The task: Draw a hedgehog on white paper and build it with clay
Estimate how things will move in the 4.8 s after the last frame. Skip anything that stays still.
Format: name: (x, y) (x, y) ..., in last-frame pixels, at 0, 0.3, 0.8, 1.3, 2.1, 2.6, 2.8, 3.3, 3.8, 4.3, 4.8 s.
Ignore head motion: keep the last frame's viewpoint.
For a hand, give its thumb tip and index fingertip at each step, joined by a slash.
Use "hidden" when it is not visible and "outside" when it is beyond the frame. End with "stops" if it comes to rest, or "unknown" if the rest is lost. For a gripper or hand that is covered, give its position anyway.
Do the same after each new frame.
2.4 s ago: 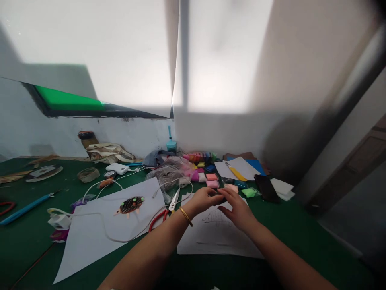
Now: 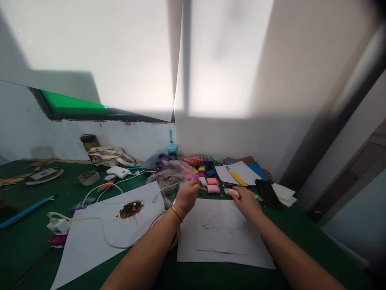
peach clay packet: (230, 192) (230, 191) (223, 213) (224, 219) (224, 220) (224, 221) (224, 220) (222, 221) (224, 222) (224, 221) (222, 223)
right hand: (232, 195)/(230, 189) (234, 194)/(232, 190) (226, 213)/(220, 208) (225, 224)/(223, 207) (224, 224)/(220, 214) (223, 225)/(221, 215) (223, 226)/(221, 215) (220, 230)/(218, 218) (223, 225)/(221, 221) (222, 221)/(221, 220) (220, 226)/(218, 222)

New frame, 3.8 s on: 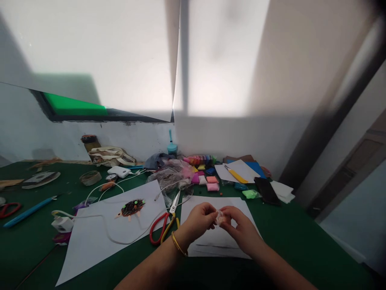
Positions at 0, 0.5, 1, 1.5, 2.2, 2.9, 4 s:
left hand: (220, 214)/(218, 216) (216, 212)/(217, 212) (215, 215)/(215, 216) (218, 216)/(219, 215) (223, 222)/(220, 208) (221, 223)/(223, 219) (218, 216)/(219, 216)

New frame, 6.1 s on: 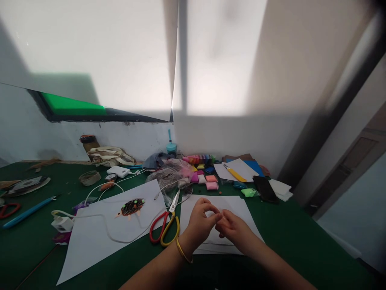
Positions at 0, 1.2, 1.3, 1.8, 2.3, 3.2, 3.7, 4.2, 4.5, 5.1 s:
left hand: (221, 215)/(220, 214) (218, 215)/(218, 214) (215, 209)/(215, 209) (218, 216)/(215, 212) (222, 222)/(218, 217) (219, 221)/(219, 221) (215, 219)/(214, 214) (221, 223)/(223, 222) (225, 222)/(226, 221) (218, 220)/(221, 224)
right hand: (215, 221)/(216, 221) (221, 227)/(220, 221) (221, 227)/(220, 220) (222, 230)/(220, 213) (219, 226)/(220, 223) (218, 226)/(217, 230) (223, 226)/(220, 216) (223, 227)/(219, 218) (222, 222)/(221, 222) (221, 222)/(224, 221)

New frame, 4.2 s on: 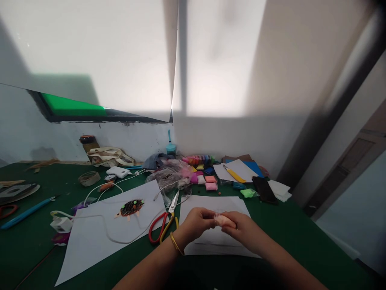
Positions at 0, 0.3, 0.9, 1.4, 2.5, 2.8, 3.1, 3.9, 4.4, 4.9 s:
peach clay packet: (224, 221) (225, 218) (224, 217) (223, 218) (219, 218) (225, 203) (228, 188) (227, 188) (228, 187) (230, 189)
coral pink clay packet: (210, 179) (210, 179) (210, 179) (210, 179) (210, 179) (210, 179) (210, 179) (213, 177) (212, 172) (219, 212)
left hand: (220, 223)/(222, 222) (224, 222)/(225, 221) (217, 220)/(220, 224) (217, 220)/(218, 221) (219, 220)/(219, 223) (215, 211)/(214, 204) (207, 192)/(204, 192) (213, 182)/(209, 181) (212, 174)/(210, 174) (214, 212)/(218, 213)
right hand: (222, 228)/(218, 218) (221, 222)/(220, 222) (220, 222)/(223, 221) (220, 227)/(215, 214) (219, 217)/(211, 214) (224, 204)/(219, 196) (232, 190)/(227, 184) (231, 195)/(226, 189) (231, 194)/(226, 188) (218, 217)/(215, 204)

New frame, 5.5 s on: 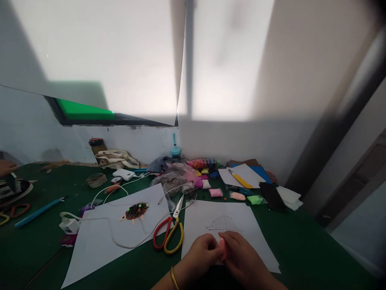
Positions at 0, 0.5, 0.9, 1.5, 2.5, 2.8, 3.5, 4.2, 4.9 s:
peach clay packet: (237, 196) (237, 196) (237, 196) (234, 194) (220, 217) (221, 217) (227, 218) stops
coral pink clay packet: (223, 249) (225, 247) (225, 238) hidden (253, 209) stops
left hand: (222, 253)/(219, 252) (221, 245)/(218, 244) (219, 232)/(217, 239) (204, 227)/(207, 221) (218, 215)/(220, 213) (221, 217)/(224, 218) (229, 222)/(226, 221) (224, 217)/(222, 222) (223, 220)/(221, 223)
right hand: (227, 257)/(219, 236) (228, 257)/(217, 234) (226, 249)/(216, 226) (240, 198)/(236, 191) (221, 220)/(219, 215) (222, 219)/(220, 220) (228, 221)/(222, 219) (226, 220)/(223, 225) (223, 223)/(221, 215)

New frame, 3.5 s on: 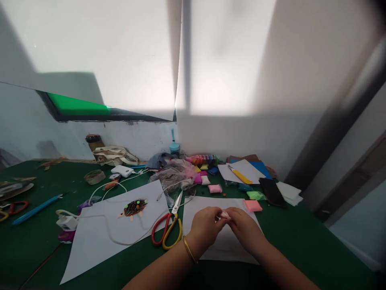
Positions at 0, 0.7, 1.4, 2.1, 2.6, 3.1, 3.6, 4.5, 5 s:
peach clay packet: (225, 215) (222, 215) (223, 215) (225, 213) (231, 201) (223, 212) (230, 189) (232, 194) (232, 194)
small peach clay piece: hidden hidden hidden hidden (208, 200) (214, 212) (207, 210) (220, 230) (219, 223)
left hand: (227, 219)/(224, 217) (223, 214)/(220, 218) (221, 216)/(219, 220) (219, 216)/(222, 213) (206, 200)/(206, 198) (219, 214)/(218, 212) (213, 213)/(211, 206) (221, 219)/(221, 238) (222, 223)/(224, 227)
right hand: (226, 218)/(220, 216) (224, 217)/(221, 222) (221, 220)/(219, 212) (217, 214)/(216, 217) (224, 200)/(224, 199) (219, 213)/(216, 209) (236, 194)/(230, 185) (219, 228)/(224, 235) (220, 228)/(213, 223)

